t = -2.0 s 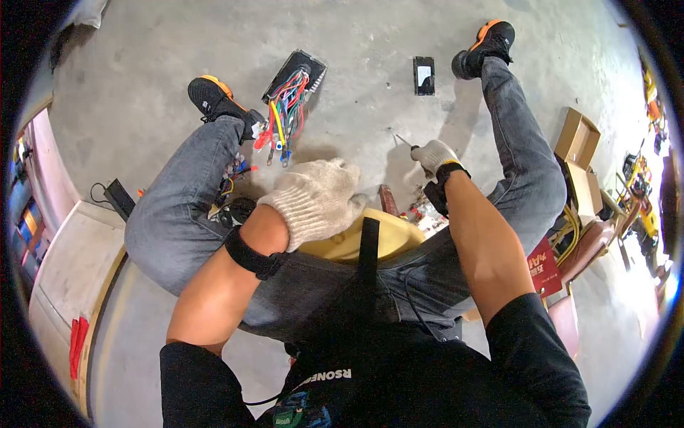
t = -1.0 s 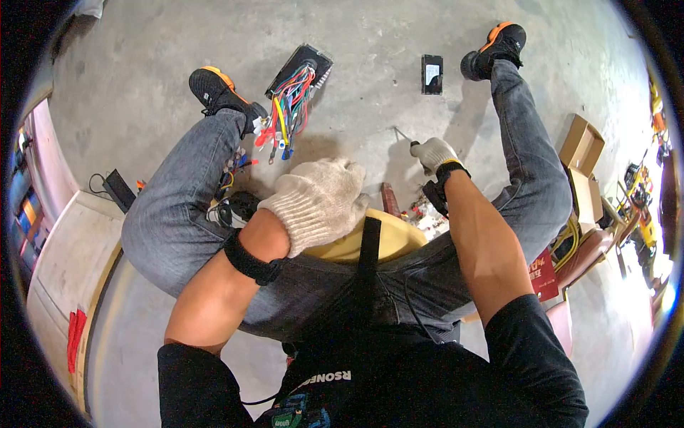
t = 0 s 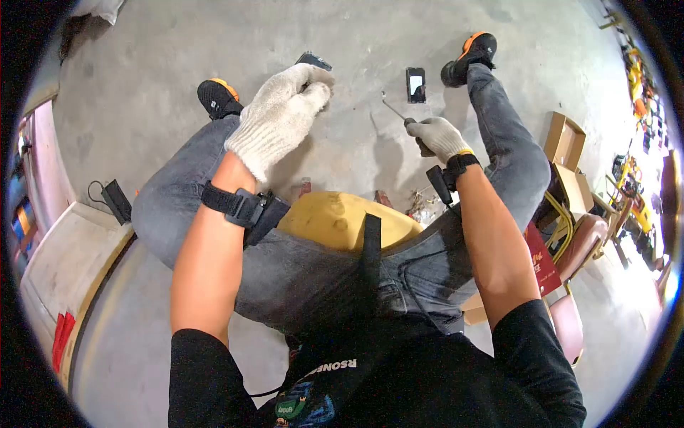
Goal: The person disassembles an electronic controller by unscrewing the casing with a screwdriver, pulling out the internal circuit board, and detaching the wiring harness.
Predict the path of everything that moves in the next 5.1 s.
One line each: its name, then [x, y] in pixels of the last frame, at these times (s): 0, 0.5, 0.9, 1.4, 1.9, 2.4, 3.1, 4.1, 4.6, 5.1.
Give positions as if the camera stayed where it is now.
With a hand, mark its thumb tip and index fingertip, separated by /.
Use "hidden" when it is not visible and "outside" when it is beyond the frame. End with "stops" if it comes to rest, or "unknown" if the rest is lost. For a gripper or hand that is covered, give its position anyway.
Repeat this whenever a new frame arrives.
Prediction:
red and black screwdriver: [409, 122] [423, 174] [425, 193] [425, 191] [423, 184] [421, 184] [430, 151] [428, 134] [431, 108] [360, 61]
left hand: [320, 88]/[323, 85] [315, 114]/[335, 89] [329, 137]/[359, 118] [334, 129]/[352, 118] [334, 126]/[348, 116] [331, 132]/[346, 125] [328, 116]/[338, 106] [321, 99]/[330, 92] [256, 59]/[273, 59] [352, 162]/[352, 152]
right hand: [408, 126]/[414, 138] [441, 191]/[438, 198] [441, 212]/[438, 218] [441, 210]/[440, 218] [434, 210]/[439, 205] [437, 219]/[444, 197] [482, 170]/[476, 146] [472, 164]/[481, 129] [473, 136]/[480, 104] [385, 73]/[388, 38]

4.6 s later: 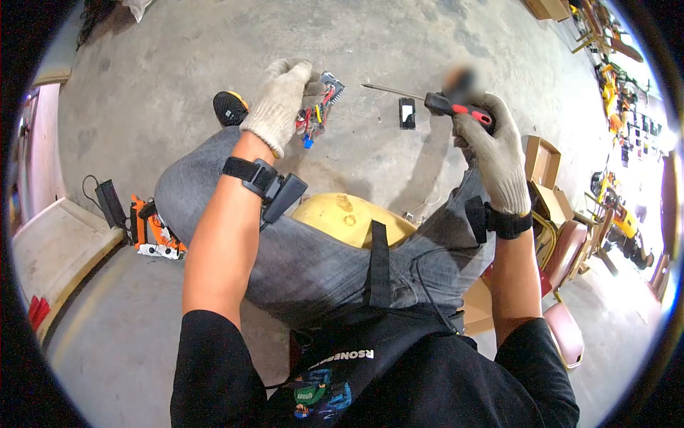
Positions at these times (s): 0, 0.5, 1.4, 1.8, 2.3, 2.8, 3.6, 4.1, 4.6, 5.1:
red and black screwdriver: [433, 102] [379, 73] [351, 66] [348, 66] [339, 67] stops
left hand: [305, 58]/[312, 64] [367, 152]/[366, 146] [377, 159]/[376, 154] [380, 158]/[377, 154] [381, 168]/[379, 155] [385, 169]/[381, 154] [381, 165]/[382, 156] [380, 164]/[384, 152] [383, 160]/[386, 153] [384, 159]/[386, 149]
right hand: [464, 116]/[466, 99] [398, 82]/[400, 57] [371, 75]/[364, 51] [367, 76]/[359, 53] [355, 76]/[345, 55] [352, 76]/[351, 50] [353, 67]/[354, 45] [352, 70]/[359, 48] [349, 66]/[352, 46] [353, 67]/[348, 55]

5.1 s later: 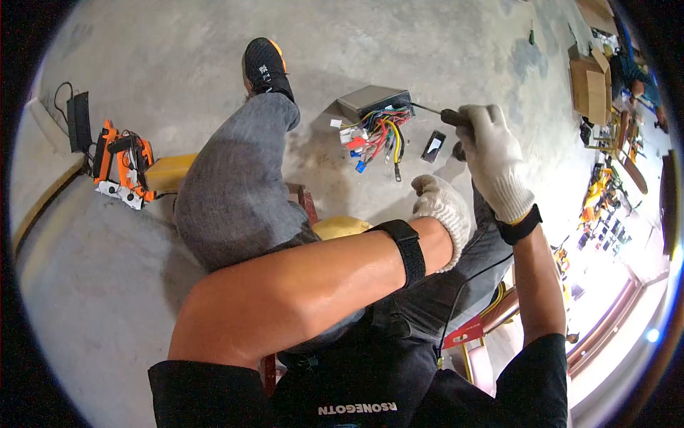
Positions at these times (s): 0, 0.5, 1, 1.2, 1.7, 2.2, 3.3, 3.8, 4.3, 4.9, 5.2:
red and black screwdriver: [448, 117] [452, 115] [449, 114] [448, 119] [458, 116] [468, 182] [472, 173] [487, 178] [494, 168] [495, 134] [456, 134]
aluminium controller box with coloured wires: [374, 105] [374, 105] [374, 105] [374, 105] [374, 105] [374, 105] [378, 111] [429, 148] [423, 131] [451, 100] [425, 100]
left hand: [442, 229]/[442, 214] [441, 232]/[443, 217] [440, 235]/[442, 216] [439, 235]/[441, 217] [437, 209]/[433, 202] [445, 141]/[425, 118] [407, 114]/[401, 99] [472, 183]/[471, 157] [415, 131]/[408, 115] [420, 83]/[419, 88] [428, 81]/[435, 91]
right hand: [463, 130]/[464, 112] [471, 121]/[480, 116] [464, 126]/[467, 111] [459, 134]/[461, 118] [465, 131]/[468, 118] [471, 177]/[463, 183] [474, 180]/[461, 174] [492, 172]/[474, 169] [488, 165]/[480, 157] [488, 129]/[498, 123] [455, 139]/[464, 124]

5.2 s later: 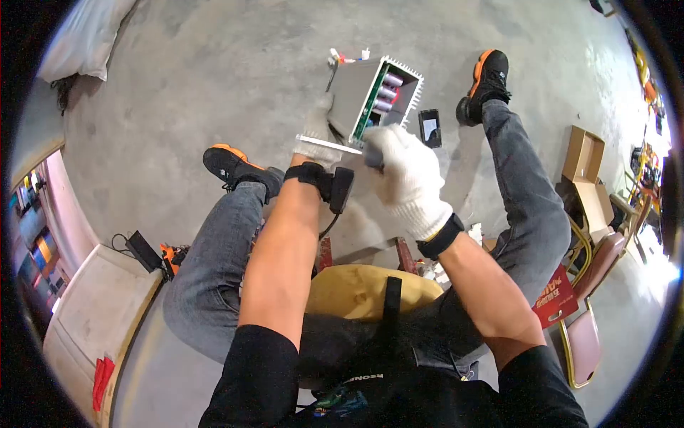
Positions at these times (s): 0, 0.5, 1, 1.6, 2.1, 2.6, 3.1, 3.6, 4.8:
red and black screwdriver: [367, 154] [330, 183] [322, 165] [422, 127] [444, 108] [416, 94] [341, 95] [345, 75] [330, 97]
aluminium controller box with coloured wires: [372, 96] [328, 125] [305, 102] [338, 105] [338, 99] [343, 97] [338, 98] [345, 98] [341, 94]
black end plate with white label: [430, 128] [430, 128] [430, 128] [430, 119] [435, 121] [403, 131] [336, 75] [339, 61] [335, 74]
left hand: [332, 94]/[351, 94] [310, 130]/[327, 131] [300, 107]/[288, 113] [345, 97]/[319, 83] [329, 98]/[314, 99] [340, 105]/[317, 105] [334, 112]/[320, 105] [322, 116]/[342, 100] [316, 116]/[348, 90]
right hand: [374, 157]/[366, 136] [342, 179]/[333, 171] [332, 172]/[324, 150] [415, 131]/[424, 128] [429, 118]/[433, 120] [383, 117]/[391, 106] [326, 116]/[333, 97] [323, 96]/[336, 83] [319, 109]/[326, 95]

